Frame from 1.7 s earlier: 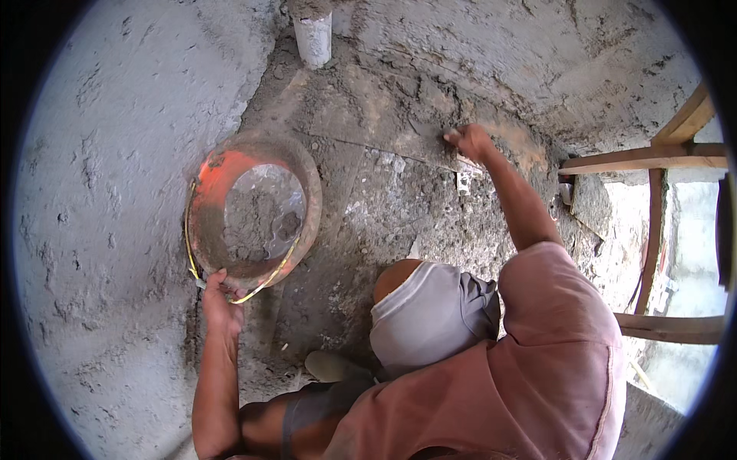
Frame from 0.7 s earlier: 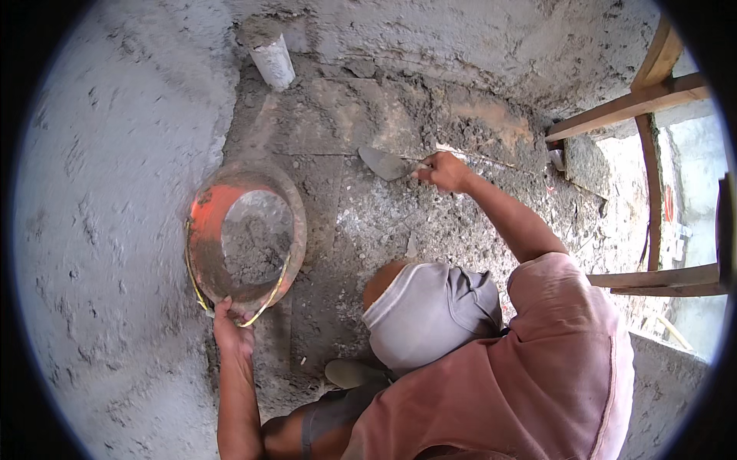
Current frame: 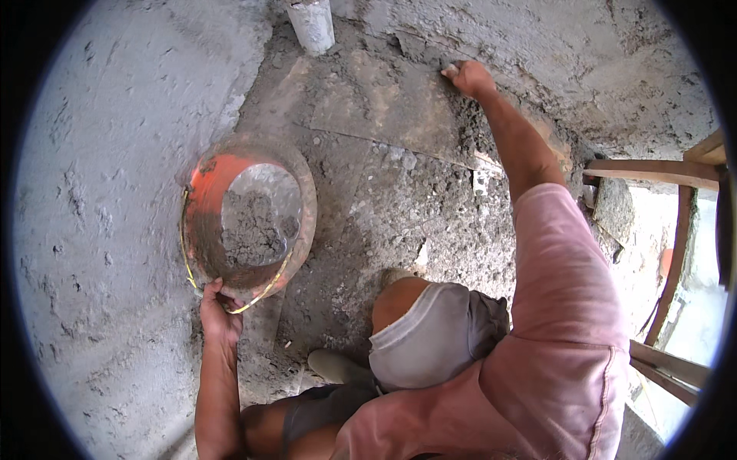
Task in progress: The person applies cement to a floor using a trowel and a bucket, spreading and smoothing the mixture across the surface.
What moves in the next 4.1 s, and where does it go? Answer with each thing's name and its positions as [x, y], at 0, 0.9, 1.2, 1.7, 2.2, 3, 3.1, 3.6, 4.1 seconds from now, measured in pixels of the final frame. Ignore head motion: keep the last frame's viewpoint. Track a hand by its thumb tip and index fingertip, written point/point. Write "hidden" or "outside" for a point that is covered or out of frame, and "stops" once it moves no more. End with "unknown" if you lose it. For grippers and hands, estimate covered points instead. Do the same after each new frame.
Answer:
steel mason's trowel: [426, 55] [378, 128] [369, 85] [377, 50] [225, 153] [258, 203] [234, 194] [272, 177] [237, 208]
left hand: [219, 279]/[219, 283] [214, 278]/[216, 282] [216, 280]/[216, 283] [221, 277]/[226, 276] [224, 268]/[231, 265] [220, 254]/[229, 252] [218, 253]/[227, 250] [221, 248]/[229, 239] [222, 234]/[229, 234]
right hand: [445, 73]/[459, 70] [402, 136]/[415, 130] [388, 91]/[406, 88] [396, 61]/[412, 57] [265, 124]/[260, 107] [275, 194]/[278, 175] [249, 170]/[254, 156] [288, 151]/[289, 143] [238, 190]/[254, 176]

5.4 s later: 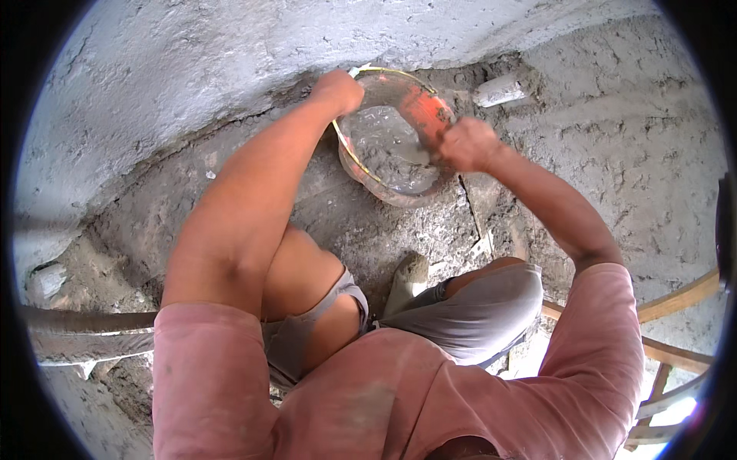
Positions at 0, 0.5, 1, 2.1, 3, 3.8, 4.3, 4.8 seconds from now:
orange bucket with yellow handle: [398, 139] [397, 140] [405, 147] [407, 151] stops
steel mason's trowel: [417, 155] [394, 158] [413, 176] [409, 151] [457, 173] [395, 146] [423, 172] [430, 144]
left hand: [352, 90]/[345, 92] [355, 90]/[345, 93] [370, 92]/[359, 90] [374, 94]/[363, 92] [380, 94]/[366, 95] [379, 94]/[363, 99] [378, 94]/[363, 96] [367, 101]/[359, 100]
right hand: [453, 159]/[454, 158] [413, 156]/[413, 145] [434, 171]/[439, 167] [435, 166]/[439, 161] [480, 163]/[484, 162] [416, 148]/[419, 144] [443, 185]/[448, 178] [439, 158]/[457, 160]

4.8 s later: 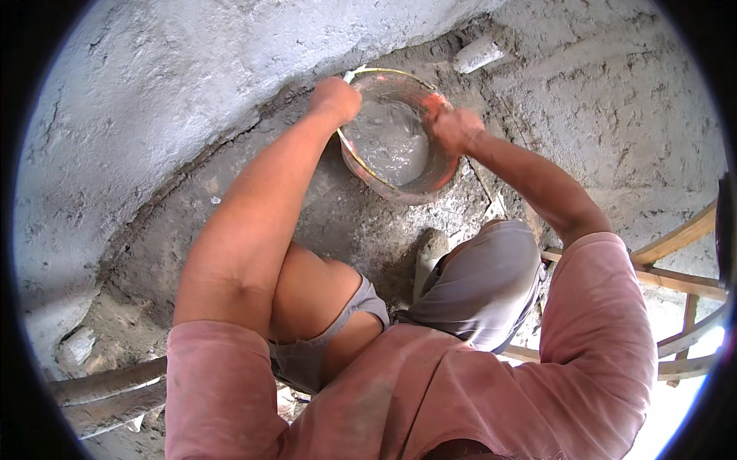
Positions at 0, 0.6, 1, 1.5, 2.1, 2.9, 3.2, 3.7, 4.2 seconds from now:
orange bucket with yellow handle: [401, 137] [396, 136] [388, 136] [356, 135] [335, 140] [332, 139] [328, 138] [334, 139] [342, 131]
steel mason's trowel: [421, 122] [407, 164] [440, 134] [499, 226] [489, 197] [493, 178] [494, 175] [508, 158] [505, 154]
left hand: [350, 94]/[341, 95] [347, 93]/[340, 95] [340, 92]/[324, 99] [314, 91]/[312, 100] [306, 88]/[303, 98] [307, 87]/[300, 95] [302, 86]/[296, 94] [306, 88]/[301, 96] [312, 80]/[308, 92]
right hand: [434, 134]/[451, 131] [429, 178]/[433, 167] [455, 153]/[457, 144] [496, 248]/[489, 251] [501, 218]/[495, 215] [512, 198]/[508, 192] [511, 196]/[505, 195] [520, 178]/[516, 178] [515, 177]/[517, 168]

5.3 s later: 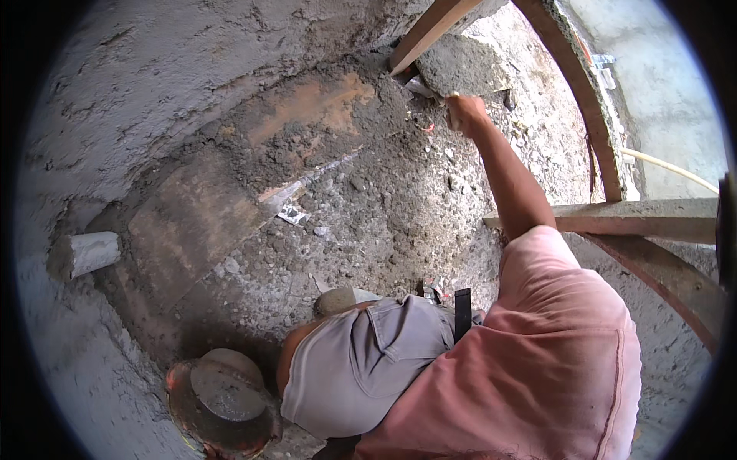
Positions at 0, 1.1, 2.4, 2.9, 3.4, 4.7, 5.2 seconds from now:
orange bucket with yellow handle: [223, 402] [225, 382] [224, 406] [225, 413] [226, 402] [226, 397] [225, 405]
steel mason's trowel: [441, 92] [349, 177] [451, 97] [434, 65] [441, 72] [497, 82] [506, 76]
left hand: [212, 448]/[214, 443] [208, 434]/[220, 436] [214, 451]/[214, 446] [215, 459]/[219, 456] [206, 443]/[214, 441] [206, 437]/[211, 427] [214, 458]/[212, 454]
right hand: [450, 111]/[451, 109] [402, 213]/[396, 210] [460, 112]/[463, 114] [442, 67]/[445, 63] [447, 87]/[450, 90] [489, 102]/[494, 107] [504, 90]/[506, 99]

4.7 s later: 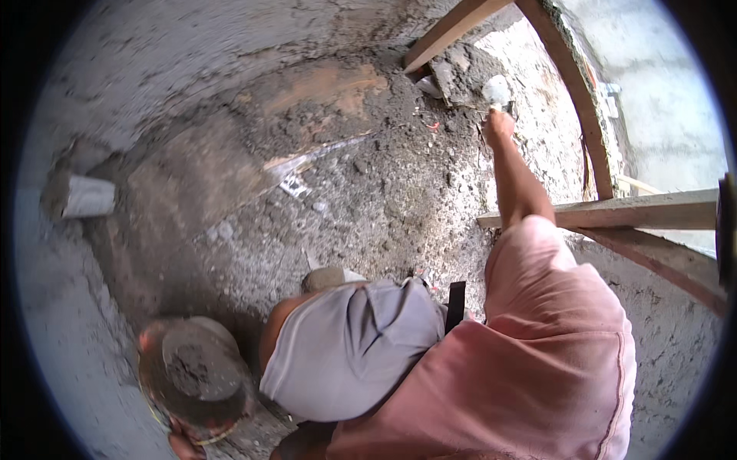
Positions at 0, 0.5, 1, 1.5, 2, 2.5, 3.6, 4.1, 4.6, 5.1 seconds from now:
orange bucket with yellow handle: [197, 377] [195, 387] [192, 397] [191, 386] [191, 387] [191, 388] [193, 370] [187, 383] [190, 389] [184, 387]
steel mason's trowel: [496, 94] [506, 92] [484, 65] [490, 81] [448, 89] [436, 69] [199, 223] [498, 99] [462, 64] [427, 76]
left hand: [171, 417]/[177, 408] [178, 441]/[176, 438] [176, 444]/[182, 443] [172, 434]/[183, 436] [173, 436]/[188, 440] [172, 433]/[181, 439] [170, 415]/[177, 414] [175, 431]/[180, 433] stops
right hand: [487, 112]/[491, 117] [502, 104]/[503, 113] [491, 86]/[496, 83] [492, 96]/[493, 105] [454, 105]/[461, 101] [441, 78]/[447, 74] [281, 249]/[267, 217] [494, 108]/[502, 118] [473, 89]/[479, 85] [426, 78]/[428, 84]

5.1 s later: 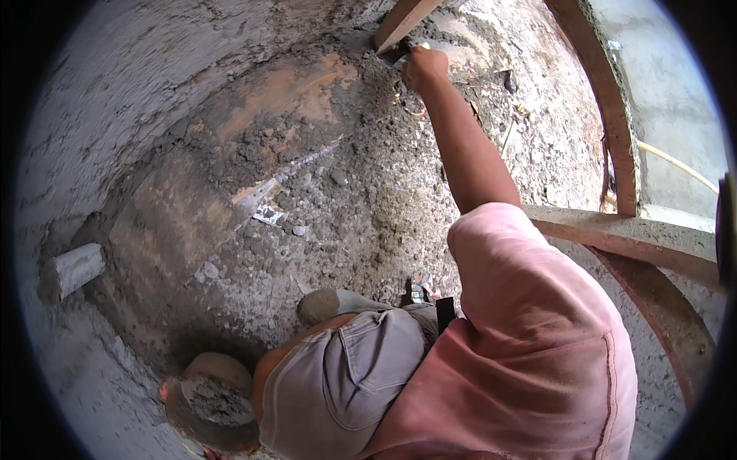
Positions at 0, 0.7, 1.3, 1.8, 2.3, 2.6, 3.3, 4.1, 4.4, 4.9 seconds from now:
orange bucket with yellow handle: [211, 405] [225, 385] [215, 391] [206, 387] stops
steel mason's trowel: [410, 48] [423, 81] [181, 406] [187, 415] [225, 411] [223, 412] [237, 397] [198, 416] [187, 417] [220, 414]
left hand: [208, 452]/[216, 452] [205, 441]/[210, 429] [191, 425]/[200, 415] [181, 416]/[190, 410] [179, 414]/[184, 406] stops
right hand: [409, 51]/[413, 58] [429, 115]/[426, 117] [179, 399]/[161, 390] [207, 410]/[193, 398] [221, 414]/[210, 403] [213, 414]/[208, 405] [234, 401]/[233, 389] [199, 415]/[191, 406] [199, 415]/[194, 406] [213, 416]/[207, 407]

